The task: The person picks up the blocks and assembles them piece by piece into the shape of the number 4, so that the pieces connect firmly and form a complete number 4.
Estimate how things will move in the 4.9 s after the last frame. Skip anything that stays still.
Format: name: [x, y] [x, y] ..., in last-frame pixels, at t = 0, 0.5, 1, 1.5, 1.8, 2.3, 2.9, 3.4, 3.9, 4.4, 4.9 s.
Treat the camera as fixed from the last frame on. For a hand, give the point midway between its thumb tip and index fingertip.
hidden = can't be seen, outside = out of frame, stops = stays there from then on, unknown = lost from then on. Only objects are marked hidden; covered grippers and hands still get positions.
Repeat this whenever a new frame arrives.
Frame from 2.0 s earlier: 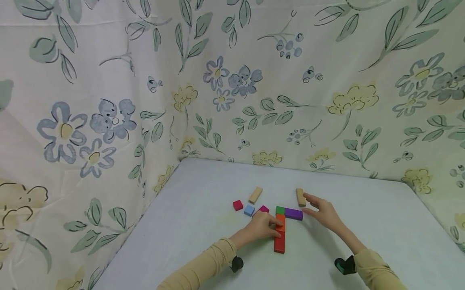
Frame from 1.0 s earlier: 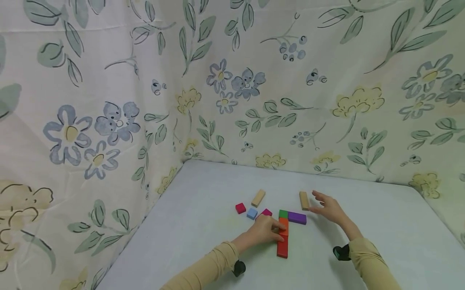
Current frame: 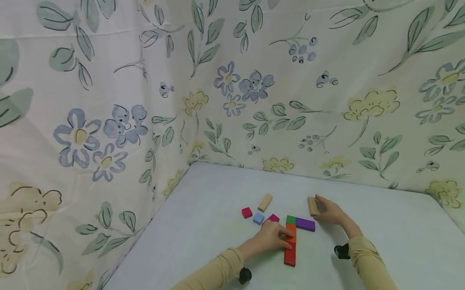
natural wooden rectangular block: [313, 205] [314, 207] [316, 207] [316, 206] [318, 204] [318, 199] [320, 193] [313, 190] [305, 189] [297, 190] [294, 193]
right hand: [316, 209] [315, 210] [318, 209] [319, 207] [321, 205] [321, 200] [324, 195] [316, 192] [308, 191] [300, 191] [296, 195]

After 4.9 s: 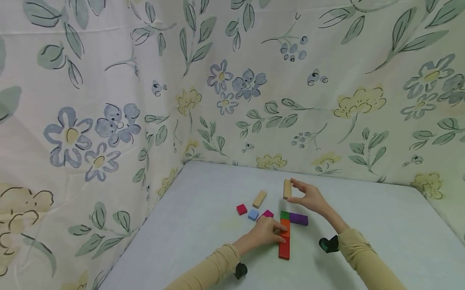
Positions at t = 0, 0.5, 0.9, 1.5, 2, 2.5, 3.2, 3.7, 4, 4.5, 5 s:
natural wooden rectangular block: [287, 189] [286, 195] [287, 199] [286, 200] stops
right hand: [290, 191] [288, 196] [289, 199] [286, 201] [286, 203] [286, 204] [286, 204] [287, 202] [288, 198] [288, 198] [293, 198]

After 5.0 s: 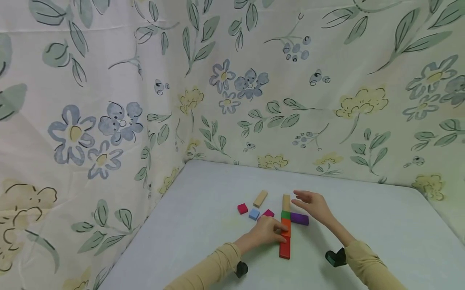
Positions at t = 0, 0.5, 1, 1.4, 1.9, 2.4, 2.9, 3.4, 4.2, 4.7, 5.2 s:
right hand: [294, 197] [297, 199] [295, 201] [292, 210] [291, 216] [290, 220] [290, 221] stops

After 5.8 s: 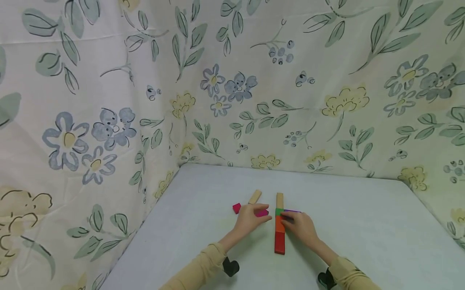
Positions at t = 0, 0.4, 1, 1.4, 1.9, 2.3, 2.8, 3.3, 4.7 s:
magenta rectangular block: [262, 213] [262, 213] [262, 213] [260, 215] [260, 215] [260, 216] [258, 211] [257, 201] [267, 207]
left hand: [271, 212] [261, 212] [257, 219] [255, 219] [257, 220] [257, 220] [254, 215] [251, 203] [261, 207]

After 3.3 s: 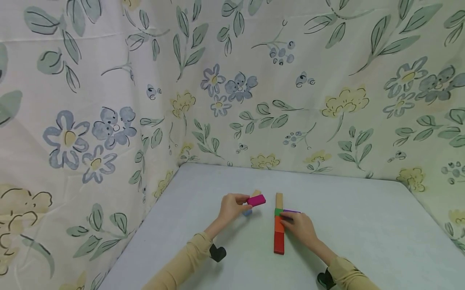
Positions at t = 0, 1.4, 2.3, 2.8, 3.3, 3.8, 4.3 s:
magenta rectangular block: [256, 201] [266, 207] [266, 210] stops
left hand: [251, 203] [260, 207] [262, 209] [262, 210] [262, 212] [265, 208] [263, 203]

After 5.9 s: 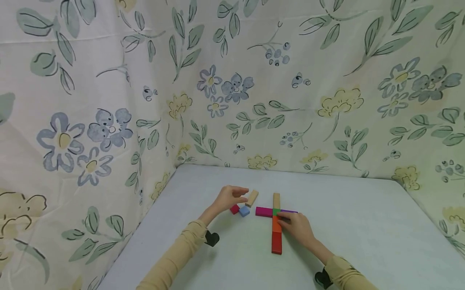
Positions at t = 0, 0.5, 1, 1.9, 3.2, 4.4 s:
left hand: [248, 196] [245, 196] [244, 207] [246, 212] [249, 214] [252, 213]

